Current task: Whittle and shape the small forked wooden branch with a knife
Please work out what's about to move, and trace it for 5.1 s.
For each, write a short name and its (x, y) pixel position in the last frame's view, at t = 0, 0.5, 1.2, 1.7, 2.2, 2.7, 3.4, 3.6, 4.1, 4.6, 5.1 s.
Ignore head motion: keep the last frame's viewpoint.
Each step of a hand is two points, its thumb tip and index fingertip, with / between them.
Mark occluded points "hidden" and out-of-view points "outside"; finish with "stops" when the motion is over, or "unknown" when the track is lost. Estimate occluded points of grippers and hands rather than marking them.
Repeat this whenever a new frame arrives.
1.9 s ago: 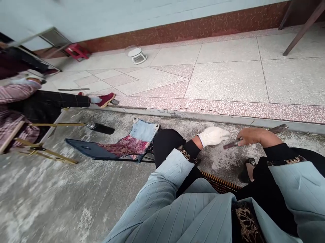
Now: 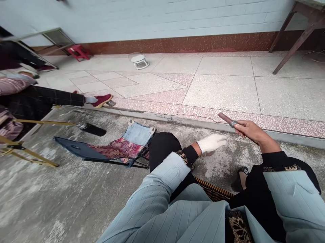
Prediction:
wooden stick with a band of wound gray line: (235, 125) (230, 148) (235, 137) (239, 123) (234, 138) (231, 153) (231, 125) (232, 133) (239, 119) (232, 128) (225, 133)
small curved wooden branch: hidden (205, 165) (208, 165) (206, 165) (204, 163) (205, 163) (205, 164) (205, 165) (207, 164) (214, 153) (204, 139)
right hand: (233, 126)/(230, 128) (232, 149)/(226, 149) (231, 141)/(237, 142) (236, 124)/(238, 130) (236, 141)/(234, 144) (234, 153)/(237, 155) (229, 127)/(233, 133) (229, 137)/(235, 140) (240, 119)/(242, 127) (233, 131)/(232, 135) (226, 132)/(230, 134)

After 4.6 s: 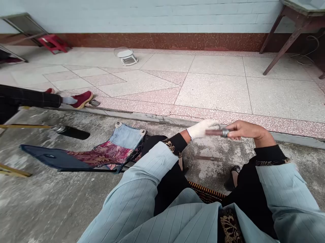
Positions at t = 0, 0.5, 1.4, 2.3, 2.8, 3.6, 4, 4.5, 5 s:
wooden stick with a band of wound gray line: (225, 133) (218, 137) (224, 120) (225, 117) (225, 112) (222, 124) (226, 114) (222, 125) (220, 142)
small curved wooden branch: (207, 159) (197, 144) (199, 148) stops
right hand: (226, 136)/(225, 139) (219, 136)/(223, 137) (224, 124)/(223, 129) (222, 121)/(227, 124) (224, 114)/(226, 121) (221, 128)/(227, 130) (225, 117)/(224, 123) (224, 128)/(224, 133) (224, 141)/(226, 144)

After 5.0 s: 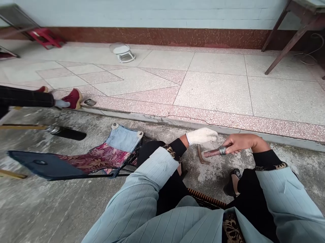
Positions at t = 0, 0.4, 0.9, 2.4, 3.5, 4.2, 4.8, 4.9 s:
wooden stick with a band of wound gray line: (222, 151) (230, 122) (234, 117) (230, 121) (226, 140) (226, 145) (229, 129) (226, 139)
left hand: (217, 138)/(215, 141) (219, 142)/(217, 145) (219, 139)/(217, 142) (221, 144)/(219, 148) (217, 137)/(216, 139) (214, 138)/(213, 138) (217, 142)/(215, 143) (216, 139)/(214, 140)
right hand: (227, 150)/(228, 152) (227, 126)/(232, 130) (232, 121)/(232, 126) (229, 124)/(233, 127) (229, 143)/(228, 147) (226, 147)/(229, 148) (228, 134)/(232, 135) (225, 143)/(228, 143)

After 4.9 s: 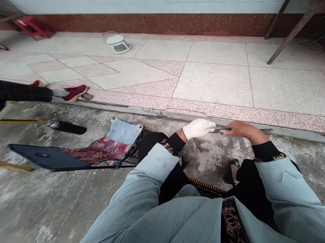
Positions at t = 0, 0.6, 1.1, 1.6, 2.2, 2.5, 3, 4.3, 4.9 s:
wooden stick with a band of wound gray line: (224, 130) (226, 122) (228, 117) (227, 135) (226, 118) (223, 142) (225, 128) (227, 119) (231, 115)
small curved wooden branch: (200, 147) (200, 147) (200, 147) (200, 147) (200, 147) (200, 147) (200, 147) (207, 156) (201, 162)
left hand: (214, 130)/(212, 132) (217, 134)/(215, 135) (221, 136)/(219, 139) (218, 139)/(217, 141) (219, 138)/(217, 139) (215, 131)/(214, 132) (217, 141)/(214, 140) (220, 143)/(218, 145) (221, 139)/(219, 144)
right hand: (224, 134)/(227, 135) (226, 127)/(229, 127) (227, 120)/(230, 125) (223, 139)/(230, 138) (225, 122)/(230, 125) (228, 144)/(230, 146) (223, 131)/(229, 134) (225, 121)/(229, 126) (229, 117)/(231, 125)

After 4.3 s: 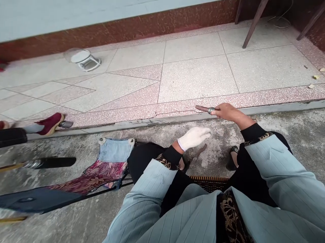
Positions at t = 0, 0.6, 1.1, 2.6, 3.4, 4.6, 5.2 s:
wooden stick with a band of wound gray line: (212, 111) (213, 106) (213, 114) (214, 110) (211, 120) (213, 113) (211, 111)
small curved wooden branch: (200, 151) (195, 160) (195, 157) (194, 151) hidden (194, 155) (196, 152)
right hand: (210, 113)/(216, 117) (212, 109)/(216, 115) (214, 117)/(218, 123) (211, 114)/(218, 116) (210, 124)/(217, 124) (209, 117)/(217, 118) (209, 113)/(214, 118)

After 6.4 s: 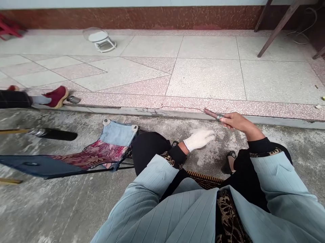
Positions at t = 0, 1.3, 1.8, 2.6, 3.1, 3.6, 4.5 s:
wooden stick with a band of wound gray line: (219, 117) (220, 119) (219, 131) (219, 131) (220, 142) (222, 129) (221, 129)
small curved wooden branch: hidden hidden (200, 149) hidden hidden (207, 151) (209, 149)
left hand: (214, 137)/(211, 140) (215, 141)/(213, 144) (214, 137)/(214, 140) (209, 129)/(209, 133) (212, 136)/(212, 138) (214, 139)/(213, 142) (215, 134)/(214, 139)
right hand: (219, 121)/(222, 127) (219, 122)/(224, 127) (221, 133)/(223, 137) (220, 135)/(221, 138) (221, 142)/(227, 142) (221, 133)/(228, 135) (223, 133)/(225, 137)

